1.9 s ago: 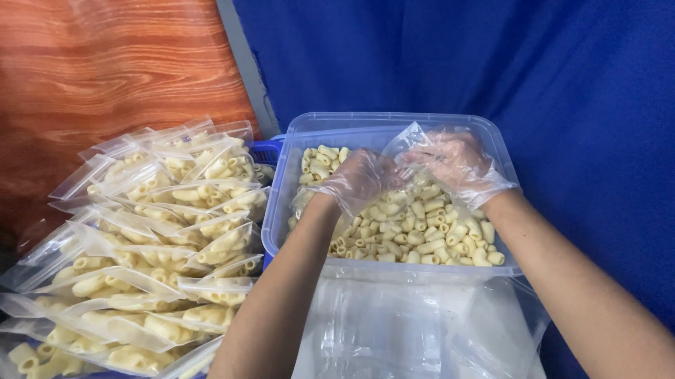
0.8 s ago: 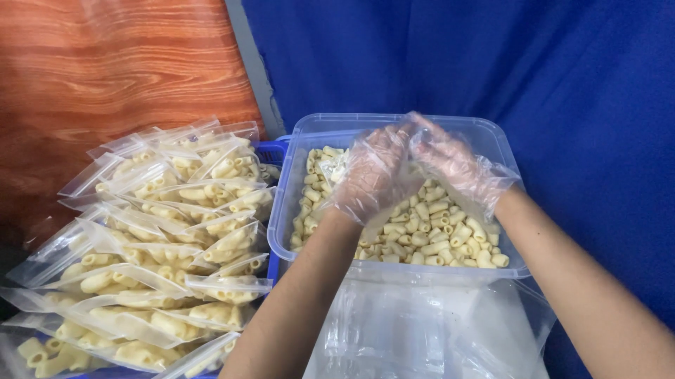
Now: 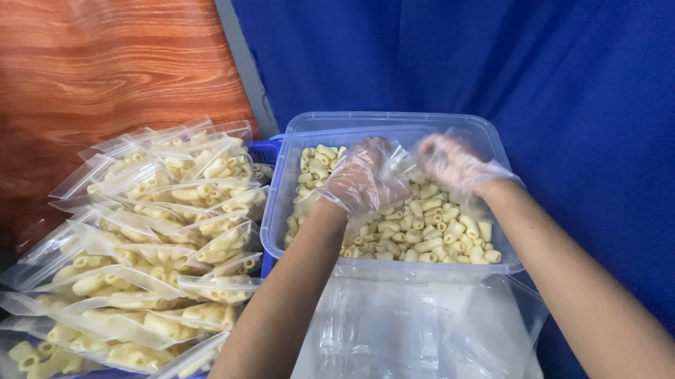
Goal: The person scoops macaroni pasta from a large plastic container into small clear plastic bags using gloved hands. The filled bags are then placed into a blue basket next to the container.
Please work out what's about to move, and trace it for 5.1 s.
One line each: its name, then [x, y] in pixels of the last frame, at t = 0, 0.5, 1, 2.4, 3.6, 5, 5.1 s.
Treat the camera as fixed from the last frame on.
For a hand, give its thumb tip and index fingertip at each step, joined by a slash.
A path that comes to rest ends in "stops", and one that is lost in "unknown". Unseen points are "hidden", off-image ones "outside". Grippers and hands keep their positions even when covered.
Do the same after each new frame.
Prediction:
small clear zip bag: [394, 174] [401, 182] [395, 173] [391, 177] [352, 165] [328, 171] [329, 171]
left hand: [416, 190]/[390, 156] [407, 200]/[388, 165] [397, 187]/[382, 170] [405, 195]/[383, 156] [383, 158]/[343, 133] [354, 148]/[295, 128] [356, 152]/[296, 129]
right hand: [394, 182]/[405, 173] [416, 205]/[422, 197] [407, 142]/[411, 127] [394, 158]/[393, 150] [418, 143]/[421, 134] [489, 163]/[464, 146] [473, 159]/[469, 149]

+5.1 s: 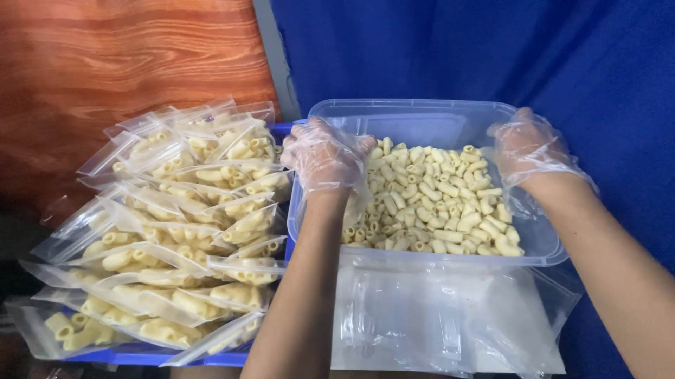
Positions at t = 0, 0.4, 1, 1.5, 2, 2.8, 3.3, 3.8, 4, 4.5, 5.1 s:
small clear zip bag: [348, 158] [388, 139] [424, 141] [426, 141] [428, 144] [417, 148] [410, 153] [409, 153] [406, 154] [415, 145] [431, 121]
left hand: [377, 139]/[316, 113] [419, 123]/[378, 104] [442, 164]/[421, 122] [439, 167]/[427, 125] [446, 170]/[428, 129] [434, 124]/[421, 115] [416, 105]/[414, 113] [420, 106]/[421, 114] [421, 114]/[420, 114] [422, 130]/[418, 122] [408, 126]/[413, 131]
right hand: [500, 151]/[495, 140] [393, 230]/[390, 188] [444, 131]/[442, 112] [442, 124]/[446, 108] [432, 106]/[432, 96] [432, 116]/[443, 104] [417, 147]/[418, 132] [417, 151]/[418, 145] [412, 153]/[412, 138] [422, 125]/[430, 113] [457, 92]/[461, 89]

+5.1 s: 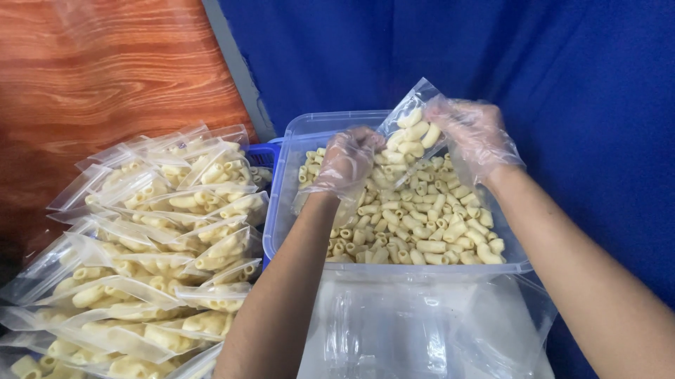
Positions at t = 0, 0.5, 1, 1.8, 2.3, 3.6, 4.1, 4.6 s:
small clear zip bag: [406, 137] [402, 132] [395, 149] [389, 159] [395, 149] [398, 152] stops
left hand: [385, 143]/[391, 146] [373, 136]/[380, 141] [376, 151]/[378, 156] [397, 147]/[396, 139] [414, 168]/[397, 149] [418, 173]/[396, 134] [408, 167]/[388, 134] [411, 177]/[385, 144]
right hand: [425, 109]/[430, 106] [416, 128]/[421, 113] [397, 156]/[403, 137] [394, 145]/[401, 137] [399, 131]/[406, 120] [413, 197]/[409, 175] [408, 146]/[406, 134] [417, 126]/[406, 98]

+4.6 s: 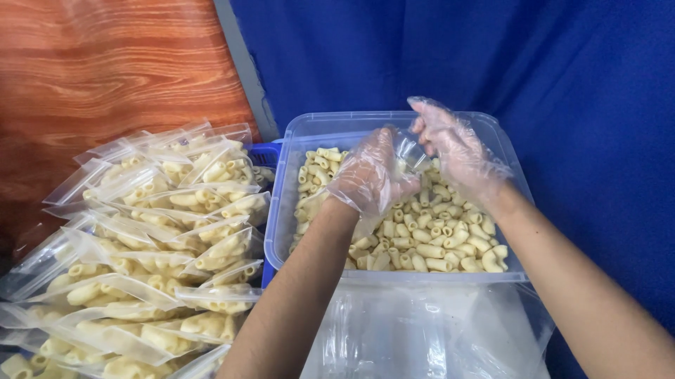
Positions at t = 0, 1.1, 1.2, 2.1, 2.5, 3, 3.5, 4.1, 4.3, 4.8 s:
small clear zip bag: [405, 160] [394, 153] [394, 156] [396, 160] [397, 160] [393, 158] [387, 162] [403, 153] [405, 149] [391, 166]
left hand: [420, 183]/[392, 149] [411, 169]/[378, 126] [411, 168]/[379, 126] [412, 174]/[389, 133] [412, 177]/[391, 130] [420, 143]/[400, 134] [389, 122]/[387, 131] [412, 175]/[396, 152] [411, 179]/[396, 157] [400, 172]/[386, 159]
right hand: [427, 131]/[416, 103] [419, 226]/[414, 201] [423, 222]/[422, 206] [407, 148]/[407, 134] [408, 142]/[411, 136] [400, 161]/[402, 143] [392, 157]/[403, 138] [437, 112]/[415, 133] [419, 123]/[416, 128] [400, 155]/[420, 145]

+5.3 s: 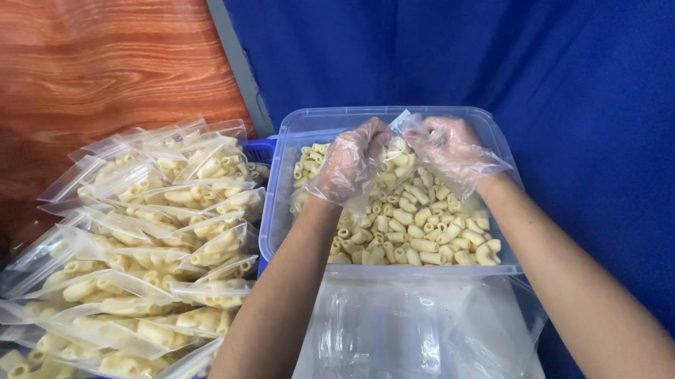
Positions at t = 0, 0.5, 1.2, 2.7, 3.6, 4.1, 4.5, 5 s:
small clear zip bag: [394, 156] [387, 156] [383, 166] [380, 164] [378, 181] [341, 194] [333, 147] [295, 127]
left hand: [386, 139]/[390, 141] [383, 138]/[384, 140] [379, 146]/[387, 143] [383, 138]/[387, 138] [378, 159]/[376, 148] [323, 155]/[327, 152] [276, 163]/[282, 154] [273, 157]/[278, 147]
right hand: [405, 136]/[415, 138] [400, 169]/[401, 146] [396, 164]/[394, 158] [401, 168]/[403, 166] [393, 174]/[392, 152] [350, 184]/[357, 173] [344, 118]/[349, 111] [299, 110]/[299, 105]

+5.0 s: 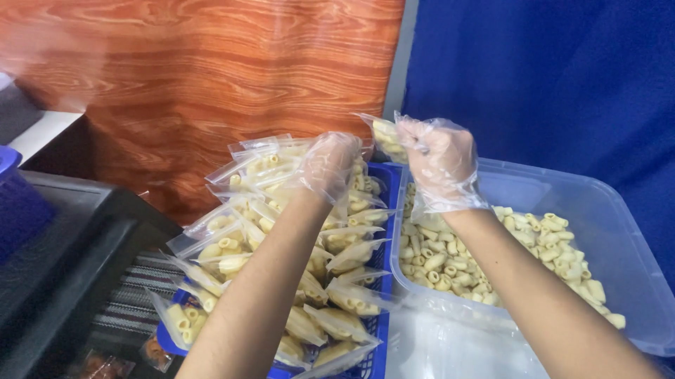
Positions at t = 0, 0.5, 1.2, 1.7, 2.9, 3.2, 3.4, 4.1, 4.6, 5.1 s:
small clear zip bag: [392, 142] [381, 136] [372, 137] [382, 139] [388, 166] [390, 173] stops
left hand: [351, 166]/[358, 158] [349, 162]/[353, 158] [361, 158]/[360, 161] [353, 140]/[349, 148] [421, 190]/[419, 173] [454, 199]/[450, 198] [457, 229]/[450, 219] [455, 241]/[445, 223] [466, 243]/[460, 228] [450, 202]/[446, 199]
right hand: [401, 128]/[403, 123] [384, 127]/[390, 137] [374, 123]/[380, 119] [372, 125]/[383, 138] [410, 177]/[418, 153] [459, 215]/[473, 191] [480, 234]/[487, 222] [486, 264]/[484, 249] [501, 255]/[490, 246] [503, 238]/[483, 238]

